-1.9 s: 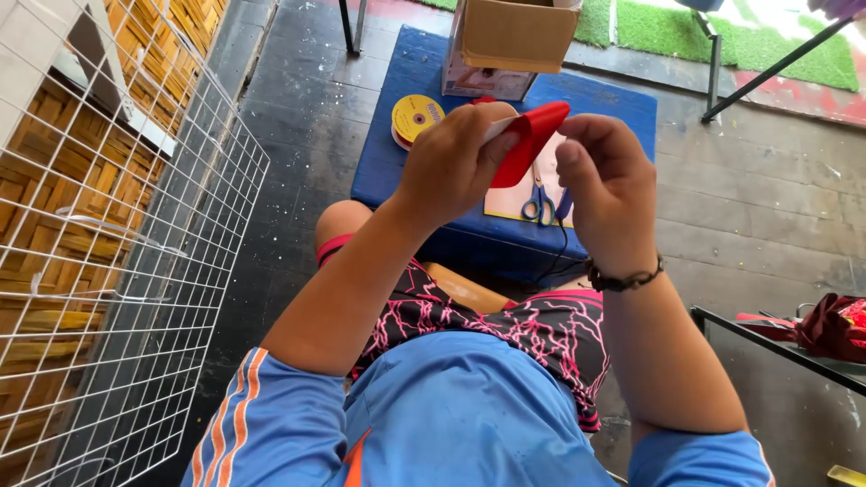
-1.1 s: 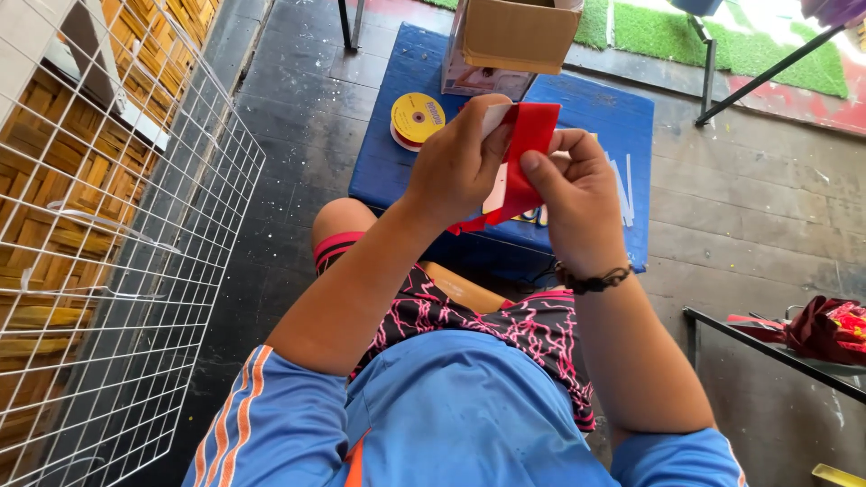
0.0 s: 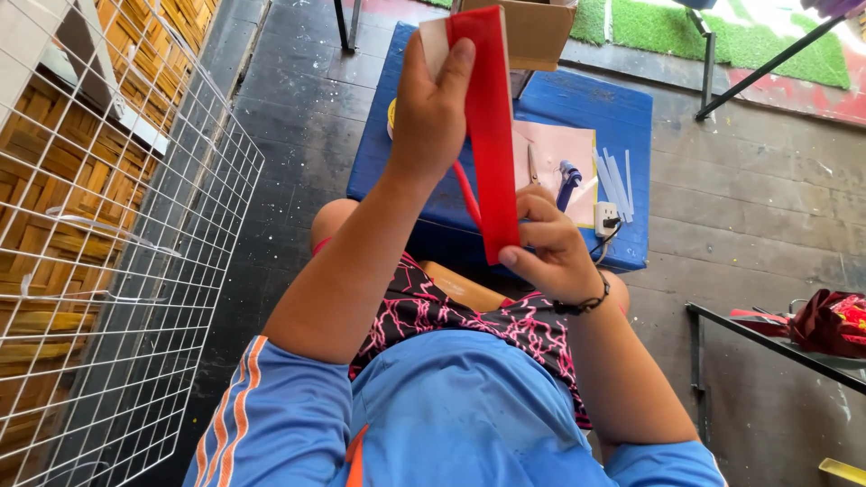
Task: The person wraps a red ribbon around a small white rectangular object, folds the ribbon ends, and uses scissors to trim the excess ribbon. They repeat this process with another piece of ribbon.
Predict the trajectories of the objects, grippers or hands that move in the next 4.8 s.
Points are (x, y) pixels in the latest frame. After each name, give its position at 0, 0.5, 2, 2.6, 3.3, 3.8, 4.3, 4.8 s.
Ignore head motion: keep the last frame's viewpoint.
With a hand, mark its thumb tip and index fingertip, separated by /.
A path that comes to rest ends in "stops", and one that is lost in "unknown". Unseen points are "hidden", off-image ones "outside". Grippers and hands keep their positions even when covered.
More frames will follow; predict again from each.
small white rectangular card: (468, 65) (489, 35) (480, 49) (461, 48) (400, 4) (407, 12) (431, 16) (505, 51)
long red ribbon: (491, 149) (500, 137) (498, 128) (486, 154) (418, 36) (425, 41) (456, 119) (511, 101)
left hand: (461, 50)/(462, 45) (484, 8)/outside outside (427, 2)/outside outside outside outside (505, 28)/(503, 27)
right hand: (500, 254)/(490, 250) (480, 277)/(481, 277) (495, 282)/(478, 273) (626, 354)/(620, 329) (455, 174)/(456, 173) (451, 183)/(457, 191) (492, 243)/(501, 248) (534, 139)/(513, 126)

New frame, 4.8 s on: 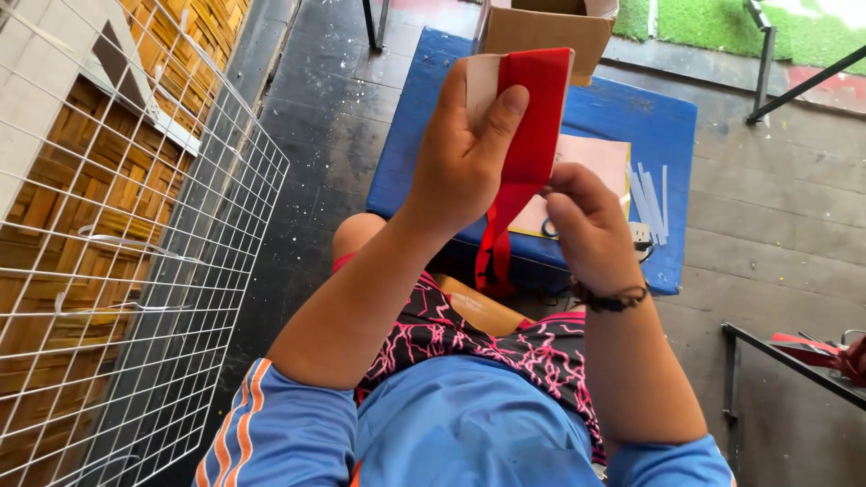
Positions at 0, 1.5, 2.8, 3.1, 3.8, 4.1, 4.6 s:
small white rectangular card: (517, 115) (517, 272) (520, 162) (513, 157) (538, 172) (520, 149) (511, 260)
long red ribbon: (525, 160) (550, 237) (569, 201) (545, 198) (551, 198) (528, 198) (544, 225)
left hand: (516, 96)/(517, 86) (534, 262)/(516, 216) (523, 170)/(526, 148) (516, 156)/(522, 128) (546, 159)/(546, 114) (517, 125)/(526, 106) (532, 253)/(505, 197)
right hand: (550, 196)/(528, 176) (604, 151)/(590, 130) (575, 208)/(570, 208) (530, 230)/(530, 217) (531, 224)/(528, 221) (497, 274)/(490, 264) (595, 157)/(588, 135)

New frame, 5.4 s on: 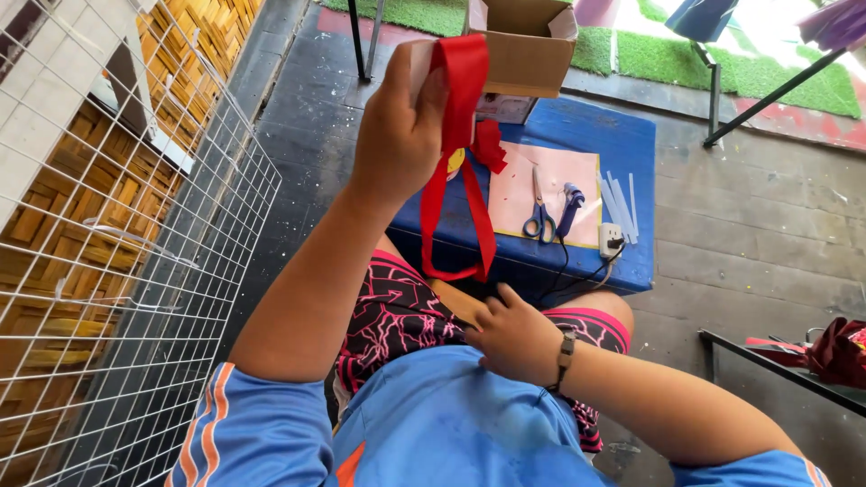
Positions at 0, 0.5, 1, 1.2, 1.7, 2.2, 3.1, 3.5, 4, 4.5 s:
small white rectangular card: (430, 78) (497, 104) (505, 118) (511, 119) (475, 84) (490, 125) (446, 120) (468, 112) (504, 174) (483, 236)
long red ribbon: (457, 115) (518, 132) (520, 138) (520, 143) (496, 150) (495, 164) (469, 168) (489, 164) (509, 185) (528, 190)
left hand: (441, 77)/(443, 66) (498, 107)/(506, 84) (507, 104)/(514, 87) (500, 101)/(515, 115) (473, 66)/(476, 57) (492, 97)/(502, 89) (446, 106)/(446, 88) (469, 103)/(464, 83) (505, 148)/(513, 133) (500, 226)/(485, 194)
right hand: (479, 364)/(474, 336) (539, 141)/(542, 153) (523, 154)/(541, 167) (523, 155)/(518, 151) (499, 238)/(486, 232) (490, 229)/(496, 228) (476, 269)/(460, 275) (493, 215)/(481, 233) (487, 220)/(492, 189) (530, 120)/(575, 103)

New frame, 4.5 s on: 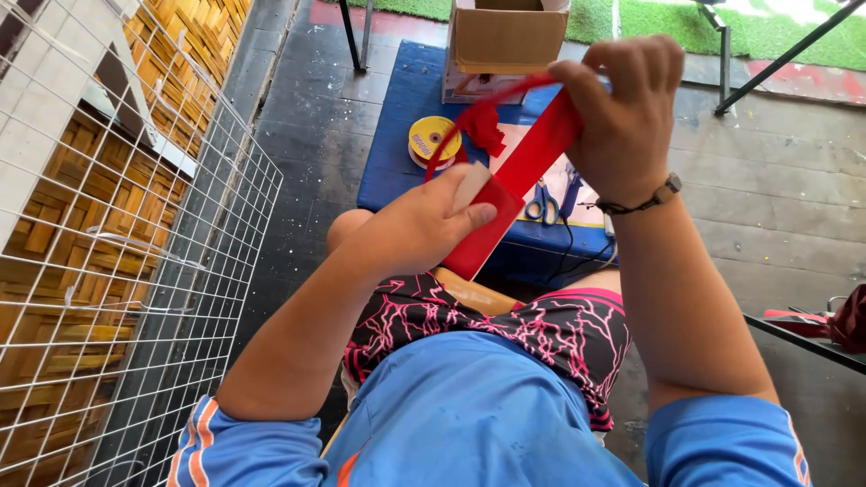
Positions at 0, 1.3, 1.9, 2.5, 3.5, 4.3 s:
small white rectangular card: (478, 219) (449, 61) (457, 55) (430, 33) (487, 78) (474, 63)
long red ribbon: (521, 169) (509, 118) (508, 129) (477, 113) (520, 110) (500, 130)
left hand: (493, 208)/(479, 176) (465, 57)/(464, 32) (472, 50)/(471, 20) (440, 16)/outside (498, 73)/(499, 47) (475, 52)/(472, 33)
right hand: (520, 96)/(565, 74) (521, 190)/(509, 194) (509, 232)/(521, 246) (476, 306)/(473, 306) (519, 133)/(534, 98) (501, 188)/(502, 208)

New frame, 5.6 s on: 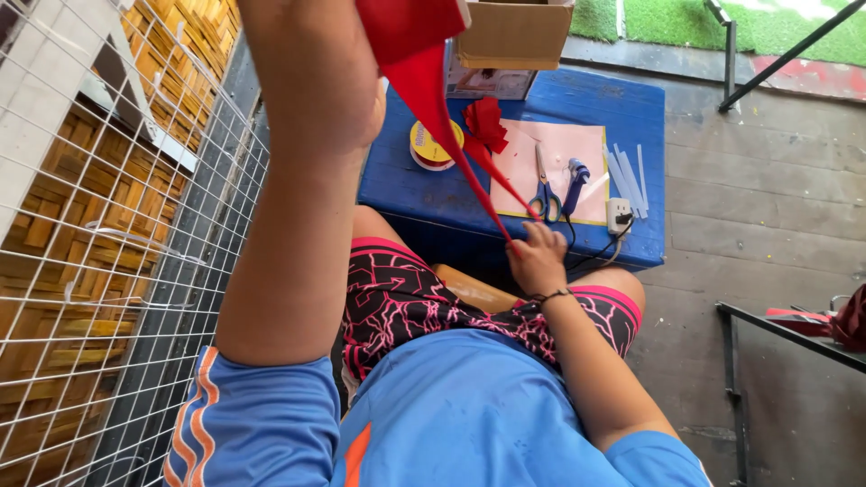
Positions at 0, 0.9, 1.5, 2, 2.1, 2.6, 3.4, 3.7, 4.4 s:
small white rectangular card: (406, 20) (395, 22) (426, 12) (428, 29) (421, 38) (470, 106) (492, 155) (478, 148) (509, 202)
long red ribbon: (424, 95) (417, 102) (446, 52) (443, 58) (439, 70) (477, 138) (506, 195) (493, 194) (519, 210)
yellow ribbon spool: (436, 142) (436, 142) (450, 164) (444, 154) (443, 153) (436, 143) stops
left hand: outside outside outside (428, 9)/(436, 10) (421, 22)/(429, 26) (473, 84)/(472, 83) (499, 142)/(494, 131) (480, 130)/(476, 117) (513, 184)/(513, 169)
right hand: (506, 249)/(511, 244) (548, 250)/(543, 263) (476, 176)/(475, 190) (448, 181)/(454, 184) (466, 183)/(480, 180) (504, 172)/(492, 155) (506, 239)/(523, 261) (489, 270)/(493, 277) (521, 225)/(520, 212)

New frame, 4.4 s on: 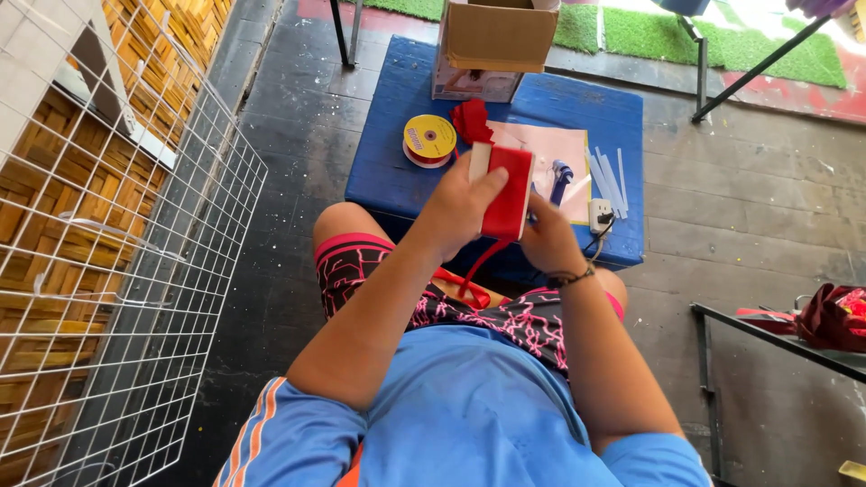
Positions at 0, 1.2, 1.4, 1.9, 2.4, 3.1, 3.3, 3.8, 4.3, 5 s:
small white rectangular card: (498, 189) (464, 140) (492, 145) (488, 149) (484, 136) (394, 25) (470, 48) (533, 64) (500, 45) (517, 55)
long red ribbon: (506, 200) (484, 149) (508, 154) (510, 157) (537, 157) (428, 117) (477, 114) (542, 106) (521, 98) (548, 99)
left hand: (502, 171)/(501, 158) (463, 146)/(471, 122) (491, 156)/(498, 131) (491, 152)/(493, 128) (491, 133)/(491, 109) (385, 6)/outside (454, 25)/(463, 24) (535, 55)/(543, 14) (507, 21)/(513, 2) (529, 50)/(534, 9)
right hand: (508, 216)/(506, 204) (478, 296)/(475, 287) (545, 157)/(539, 137) (515, 171)/(532, 157) (576, 194)/(551, 197) (508, 317)/(516, 254) (526, 236)/(526, 207) (513, 188)/(483, 188) (465, 274)/(472, 241) (528, 176)/(519, 170)

